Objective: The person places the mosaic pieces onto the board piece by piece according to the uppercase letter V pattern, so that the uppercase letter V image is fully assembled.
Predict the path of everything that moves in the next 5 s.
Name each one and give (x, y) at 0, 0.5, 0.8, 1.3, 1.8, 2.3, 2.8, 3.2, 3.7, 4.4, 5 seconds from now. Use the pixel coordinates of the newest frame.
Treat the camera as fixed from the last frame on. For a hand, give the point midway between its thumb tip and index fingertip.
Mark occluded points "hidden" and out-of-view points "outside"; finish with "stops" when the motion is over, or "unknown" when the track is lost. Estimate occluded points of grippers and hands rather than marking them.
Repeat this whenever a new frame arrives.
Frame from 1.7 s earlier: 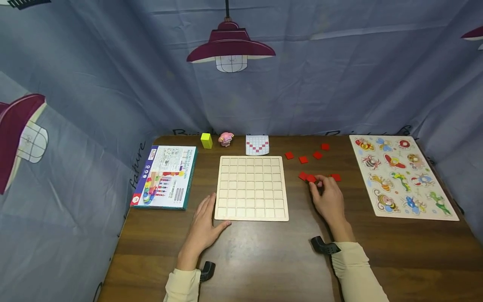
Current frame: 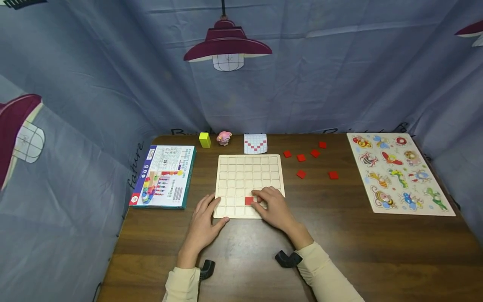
red square mosaic tile: (301, 174) (302, 174) (301, 174) (301, 175) (294, 175) (253, 186) (241, 192) stops
right hand: (258, 198) (306, 177) (308, 176) (310, 177) (300, 178) (260, 188) (247, 192) (246, 192) (261, 185) (339, 178) (340, 177)

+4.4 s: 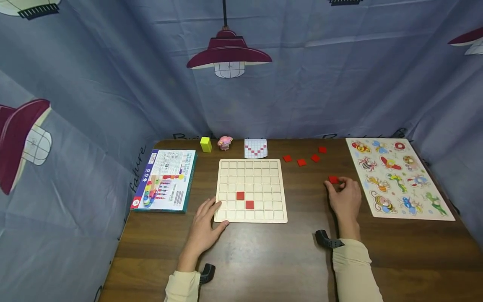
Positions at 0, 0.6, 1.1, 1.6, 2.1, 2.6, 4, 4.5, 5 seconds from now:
red square mosaic tile: (334, 180) (329, 179) (328, 180) (324, 180) (314, 178) (286, 180) (232, 186) stops
right hand: (339, 182) (339, 181) (339, 181) (334, 181) (322, 180) (294, 182) (237, 187) (241, 185) (300, 172)

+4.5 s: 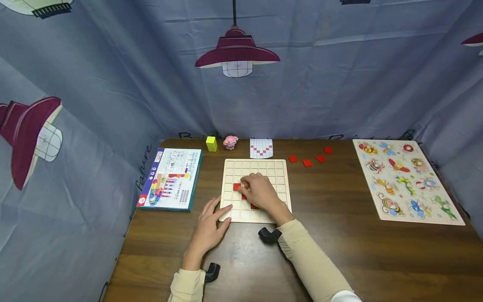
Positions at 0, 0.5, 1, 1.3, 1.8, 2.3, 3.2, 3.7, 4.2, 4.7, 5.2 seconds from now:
red square mosaic tile: (307, 163) (307, 163) (307, 163) (309, 164) (308, 165) (309, 168) (267, 174) (241, 176) (230, 178) stops
right hand: (246, 185) (306, 173) (315, 165) (317, 164) (317, 165) (317, 168) (274, 176) (247, 177) (236, 179) stops

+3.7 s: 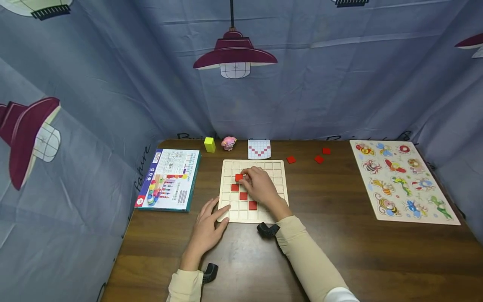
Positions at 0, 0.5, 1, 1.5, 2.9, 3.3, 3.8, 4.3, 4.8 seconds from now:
red square mosaic tile: (239, 177) (229, 179) stops
red square mosaic tile: (318, 159) (318, 159) (318, 159) (318, 159) (319, 159) (319, 161) (318, 163) (314, 171) (297, 182)
right hand: (245, 177) (234, 179) (232, 180) (232, 179) (329, 160) (329, 161) (327, 165) (323, 173) (304, 184)

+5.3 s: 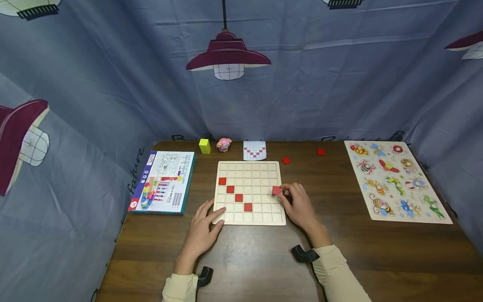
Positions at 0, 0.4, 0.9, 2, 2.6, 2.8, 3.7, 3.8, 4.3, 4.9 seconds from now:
red square mosaic tile: (276, 191) (262, 197) (257, 198) stops
red square mosaic tile: (286, 160) (286, 160) (286, 160) (286, 160) (289, 160) (288, 160) (290, 172) (290, 172) (290, 173) (272, 186)
right hand: (284, 192) (269, 198) (264, 199) (291, 171) (296, 160) (296, 162) (298, 174) (298, 173) (297, 175) (279, 186)

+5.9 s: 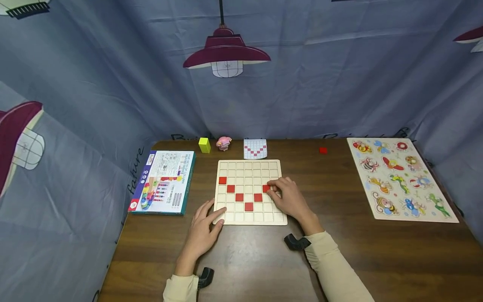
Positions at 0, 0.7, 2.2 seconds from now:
red square mosaic tile: (323, 150) (323, 150) (295, 172)
right hand: (275, 188) (326, 151) (304, 173)

